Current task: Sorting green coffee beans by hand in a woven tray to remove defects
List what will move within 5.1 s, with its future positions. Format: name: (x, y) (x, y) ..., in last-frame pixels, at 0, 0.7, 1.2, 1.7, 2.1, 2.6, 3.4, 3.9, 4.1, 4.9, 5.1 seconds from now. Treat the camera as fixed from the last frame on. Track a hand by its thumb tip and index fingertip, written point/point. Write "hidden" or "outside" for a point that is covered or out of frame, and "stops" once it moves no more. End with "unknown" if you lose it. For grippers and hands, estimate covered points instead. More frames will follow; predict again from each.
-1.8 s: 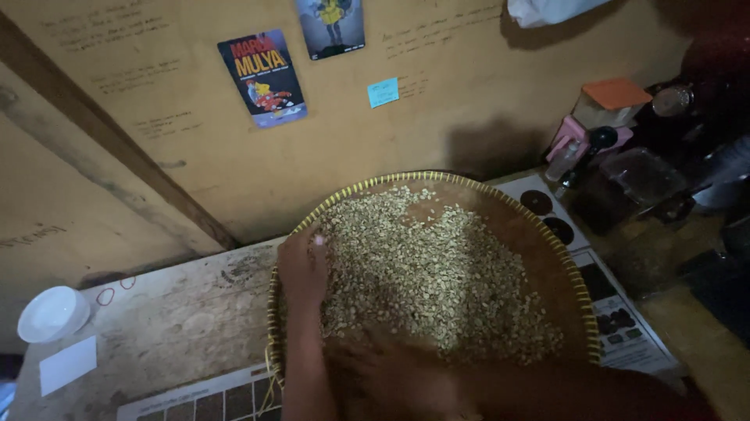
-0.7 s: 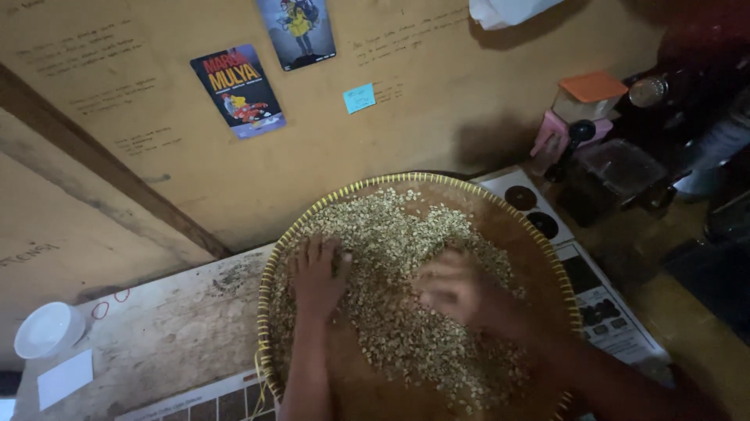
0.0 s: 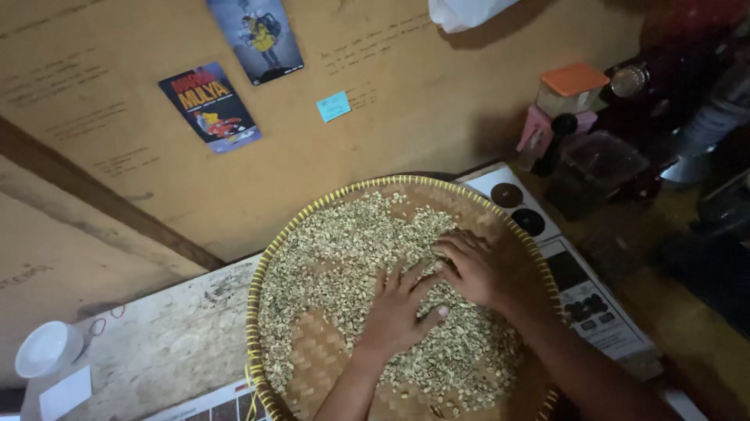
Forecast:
left hand: (443, 302)/(444, 273) (348, 265)/(349, 257) (333, 274)/(338, 273) (339, 261)/(327, 278) (337, 260)/(333, 256) stops
right hand: (436, 261)/(431, 248) (413, 299)/(414, 275) (401, 356)/(388, 336) (425, 298)/(415, 292) (411, 308)/(407, 311) (406, 322)/(414, 322) (409, 313)/(415, 316) (438, 268)/(433, 273) (405, 299)/(408, 304) (406, 305)/(405, 306) (428, 280)/(428, 285)

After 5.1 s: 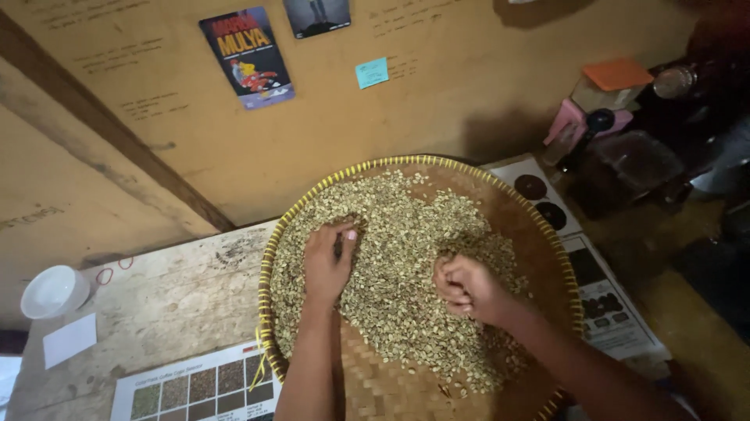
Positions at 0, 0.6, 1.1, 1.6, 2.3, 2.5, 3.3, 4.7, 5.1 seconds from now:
pile of green coffee beans: (400, 272) (400, 272) (396, 276) (398, 271) (414, 256) (423, 254) (394, 270) (400, 273) (400, 273)
left hand: (353, 235)/(351, 227) (351, 237)/(351, 228) (348, 240)/(348, 231) (342, 237)/(344, 227) (280, 232)/(291, 223) (277, 233)/(288, 222) (459, 293)/(459, 265) (347, 238)/(347, 224) (345, 238)/(345, 232)
right hand: (444, 266)/(442, 271) (645, 222)/(631, 244) (492, 338)/(479, 321) (421, 359)/(417, 355) (319, 349)/(314, 326) (319, 291)/(315, 267) (462, 229)/(459, 225) (419, 259)/(415, 253) (401, 263)/(402, 261)

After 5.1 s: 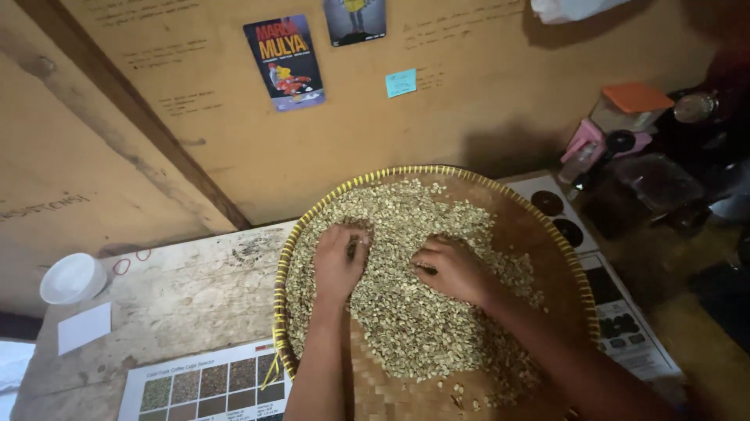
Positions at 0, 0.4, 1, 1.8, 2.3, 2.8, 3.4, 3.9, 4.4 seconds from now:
left hand: (363, 241)/(363, 236) (366, 235)/(349, 250) (359, 232)/(357, 227) (357, 229)/(356, 223) (357, 226)/(357, 222) (357, 228)/(358, 223) (362, 227)/(362, 220) (363, 237)/(361, 228) (364, 242)/(362, 231)
right hand: (417, 270)/(417, 267) (413, 265)/(414, 266) (382, 267)/(385, 269) (405, 282)/(404, 284) (399, 295)/(401, 293) (396, 287)/(392, 289) (412, 266)/(414, 271) (687, 231)/(680, 230) (492, 330)/(492, 317)

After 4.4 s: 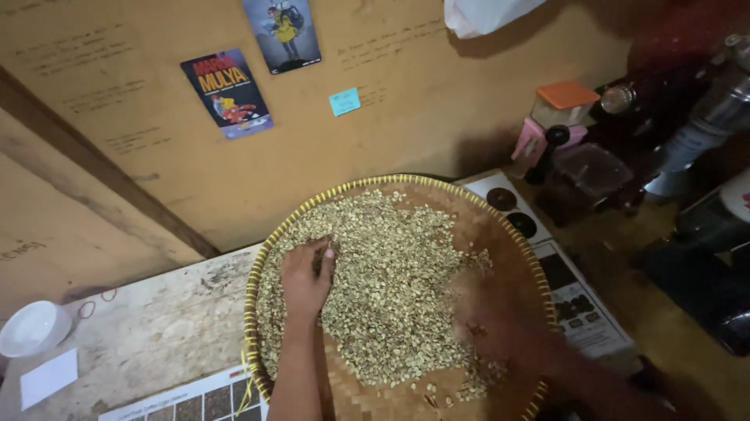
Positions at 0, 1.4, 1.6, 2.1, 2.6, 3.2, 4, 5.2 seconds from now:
pile of green coffee beans: (382, 288) (389, 273) (399, 272) (395, 273) (387, 274) (390, 280) (386, 275) (388, 281)
left hand: (330, 253)/(327, 242) (294, 240)/(295, 230) (290, 240)/(288, 231) (297, 245)/(294, 236) (311, 246)/(309, 234) (324, 248)/(333, 234) (297, 245)/(307, 233) (299, 243)/(306, 231)
right hand: (460, 324)/(458, 311) (338, 330)/(326, 311) (314, 371)/(307, 353) (319, 283)/(319, 260) (392, 321)/(373, 301) (393, 326)/(383, 317) (356, 337)/(343, 335) (376, 291)/(377, 295)

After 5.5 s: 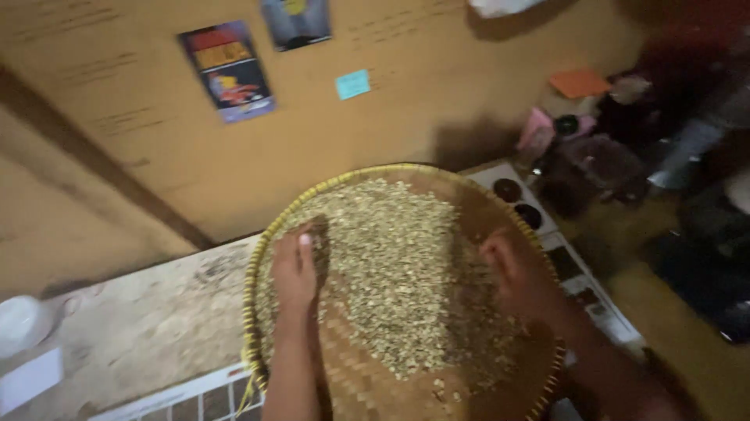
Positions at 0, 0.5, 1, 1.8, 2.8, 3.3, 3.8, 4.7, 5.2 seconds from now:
left hand: (304, 234)/(310, 223) (307, 243)/(314, 230) (306, 240)/(316, 229) (312, 233)/(313, 225) (310, 233)/(311, 224) (309, 231)/(310, 223) (307, 234)/(311, 223) (383, 259)/(377, 238) (326, 231)/(326, 220)
right hand: (487, 251)/(485, 254) (641, 248)/(630, 221) (413, 328)/(409, 280) (354, 254)/(351, 230) (376, 306)/(370, 295) (381, 306)/(375, 294) (403, 333)/(394, 322) (448, 334)/(443, 290) (407, 240)/(418, 211)

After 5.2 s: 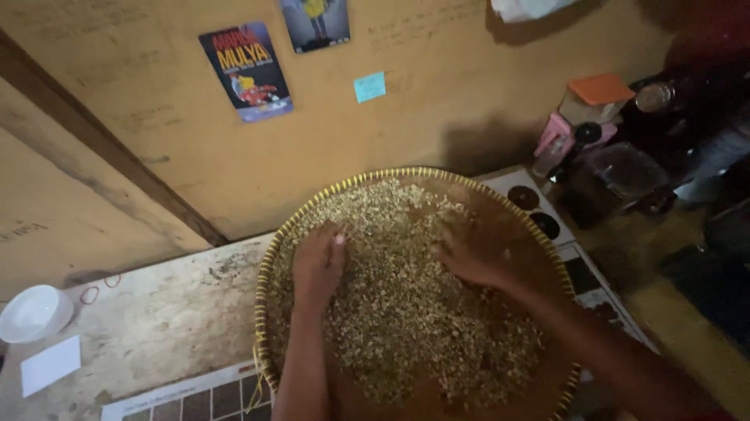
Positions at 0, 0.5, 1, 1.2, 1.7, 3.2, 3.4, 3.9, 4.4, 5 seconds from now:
left hand: (340, 233)/(340, 222) (327, 228)/(329, 217) (328, 230)/(331, 218) (327, 230)/(330, 217) (327, 232)/(330, 220) (325, 232)/(327, 219) (327, 233)/(326, 219) (325, 238)/(326, 224) (324, 238)/(326, 226) (313, 233)/(316, 220)
right hand: (421, 246)/(432, 217) (409, 273)/(396, 255) (406, 274)/(403, 269) (408, 269)/(409, 267) (416, 259)/(416, 259) (419, 247)/(414, 250) (425, 249)/(424, 252) (671, 234)/(666, 229) (514, 397)/(453, 291) (371, 410)/(349, 385)

